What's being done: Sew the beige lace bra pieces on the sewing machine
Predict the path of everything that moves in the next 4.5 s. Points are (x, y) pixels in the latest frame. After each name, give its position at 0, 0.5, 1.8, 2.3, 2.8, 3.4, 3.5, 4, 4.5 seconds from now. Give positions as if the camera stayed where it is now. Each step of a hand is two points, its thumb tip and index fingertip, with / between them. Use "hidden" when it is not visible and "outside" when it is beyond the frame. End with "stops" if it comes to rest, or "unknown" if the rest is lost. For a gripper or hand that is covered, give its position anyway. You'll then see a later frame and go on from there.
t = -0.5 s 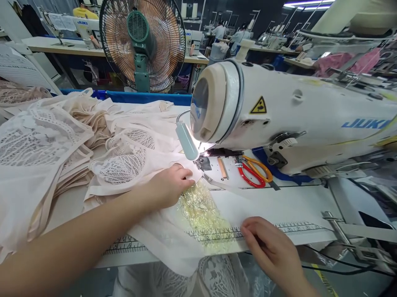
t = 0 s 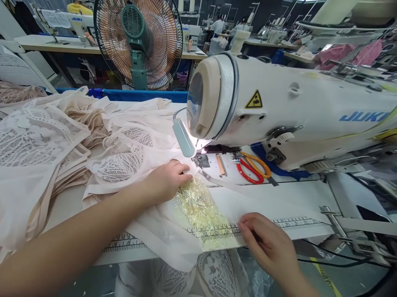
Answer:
beige lace bra piece: (138, 173) (137, 173) (135, 174) (141, 174) (126, 216) (135, 196) (136, 197) (130, 185) (132, 182)
left hand: (174, 180)/(189, 179) (174, 177)/(189, 177) (176, 164)/(181, 164) (116, 174)/(132, 164) (99, 160)/(103, 163) (178, 146)/(173, 147) (177, 148)/(173, 148) (184, 181)/(186, 168) (187, 178)/(188, 170)
right hand: (242, 225)/(244, 236) (241, 225)/(245, 236) (192, 260)/(188, 246) (186, 256)/(185, 253) (205, 196)/(198, 201) (175, 197)/(169, 184) (177, 195)/(170, 183) (199, 202)/(190, 190) (201, 201)/(192, 191)

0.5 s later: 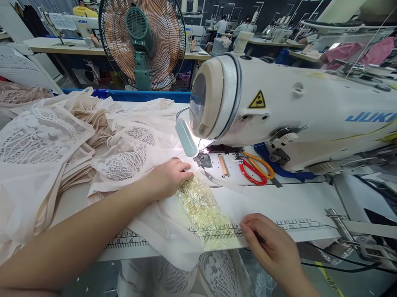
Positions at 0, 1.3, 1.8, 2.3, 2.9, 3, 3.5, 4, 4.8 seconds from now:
beige lace bra piece: (140, 172) (139, 173) (144, 173) (129, 213) (138, 194) (139, 195) (133, 183) (135, 181) (143, 175)
left hand: (176, 177)/(191, 177) (178, 163)/(183, 164) (119, 173)/(135, 163) (103, 159)/(107, 162) (180, 146)/(176, 147) (180, 148)/(175, 148) (186, 180)/(188, 168) (189, 177)/(190, 169) (191, 189)/(197, 184)
right hand: (243, 225)/(247, 237) (193, 259)/(190, 244) (187, 255)/(187, 251) (207, 196)/(200, 200) (177, 196)/(172, 184) (179, 195)/(172, 182) (201, 202)/(192, 190) (203, 201)/(194, 191) (201, 196)/(193, 181)

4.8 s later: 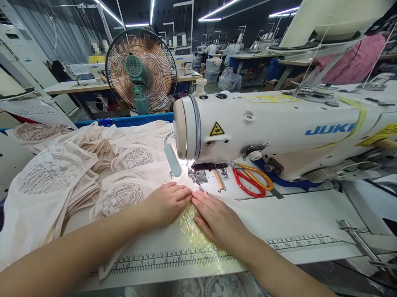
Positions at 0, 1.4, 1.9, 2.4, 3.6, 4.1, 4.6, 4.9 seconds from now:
beige lace bra piece: (136, 198) (133, 179) (140, 142) stops
beige lace bra piece: (195, 289) (195, 289) outside (238, 286) (134, 189) (133, 186) (132, 187) (132, 181)
left hand: (186, 208)/(193, 201) (141, 207)/(140, 194) outside outside/(216, 282) (190, 204)/(189, 185) (189, 198)/(188, 183) (176, 205)/(190, 197) (174, 194)/(186, 190)
right hand: (198, 214)/(189, 199) (240, 281)/(227, 262) unknown

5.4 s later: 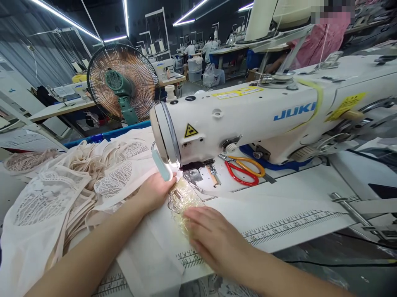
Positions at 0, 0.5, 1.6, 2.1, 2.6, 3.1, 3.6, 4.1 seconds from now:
beige lace bra piece: (127, 194) (134, 214) (141, 227) (139, 235) (139, 232) (142, 228) (141, 225) (138, 219)
left hand: (170, 185)/(177, 180) (124, 203)/(132, 187) (175, 170)/(173, 172) (178, 209)/(184, 193) (183, 203)/(185, 190) (183, 204)/(186, 193) (183, 202)/(186, 191) (177, 194)/(181, 189)
right hand: (190, 242)/(182, 233) (164, 284)/(159, 286) (168, 235)/(167, 212) (181, 242)/(173, 227) (192, 252)/(178, 223) (192, 239)/(187, 213) (192, 238)/(187, 212) (193, 227)/(188, 204)

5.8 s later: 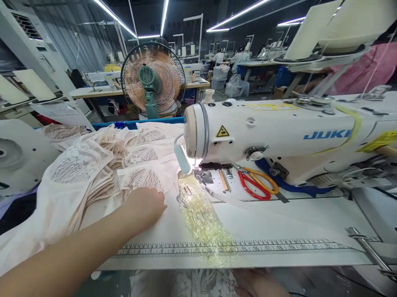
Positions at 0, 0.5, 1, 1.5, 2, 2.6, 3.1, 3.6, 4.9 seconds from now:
beige lace bra piece: (148, 181) (147, 151) stops
beige lace bra piece: (189, 283) (189, 283) (231, 249) (153, 189) (147, 190) (146, 190) (144, 190) (142, 192) (148, 194)
left hand: (168, 197)/(161, 200) (171, 244)/(175, 222) (167, 285)/(191, 248) (130, 191)/(135, 178) (195, 209)/(192, 190) (199, 194)/(193, 185) (192, 200)/(195, 198) (183, 196)/(195, 192) (127, 190)/(137, 182)

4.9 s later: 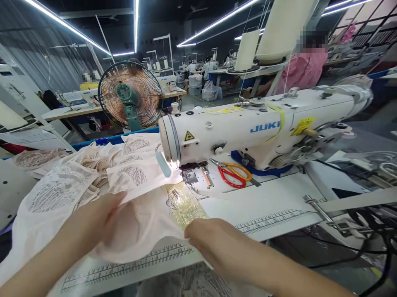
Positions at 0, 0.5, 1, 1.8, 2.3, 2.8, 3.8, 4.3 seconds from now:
beige lace bra piece: (140, 206) (134, 218) (139, 222) (135, 208) (134, 205) (139, 216) (140, 213) (139, 211)
left hand: (115, 205)/(126, 196) (124, 179)/(121, 181) (174, 172)/(171, 174) (177, 202)/(181, 189) (176, 201)/(180, 188) (181, 206)/(181, 192) (185, 201)/(181, 186) (184, 200)/(180, 186)
right hand: (198, 243)/(194, 251) (191, 200)/(183, 202) (175, 220)/(167, 207) (191, 227)/(185, 213) (232, 82)/(235, 102) (223, 172)/(212, 166) (193, 230)/(184, 210) (193, 230)/(185, 210)

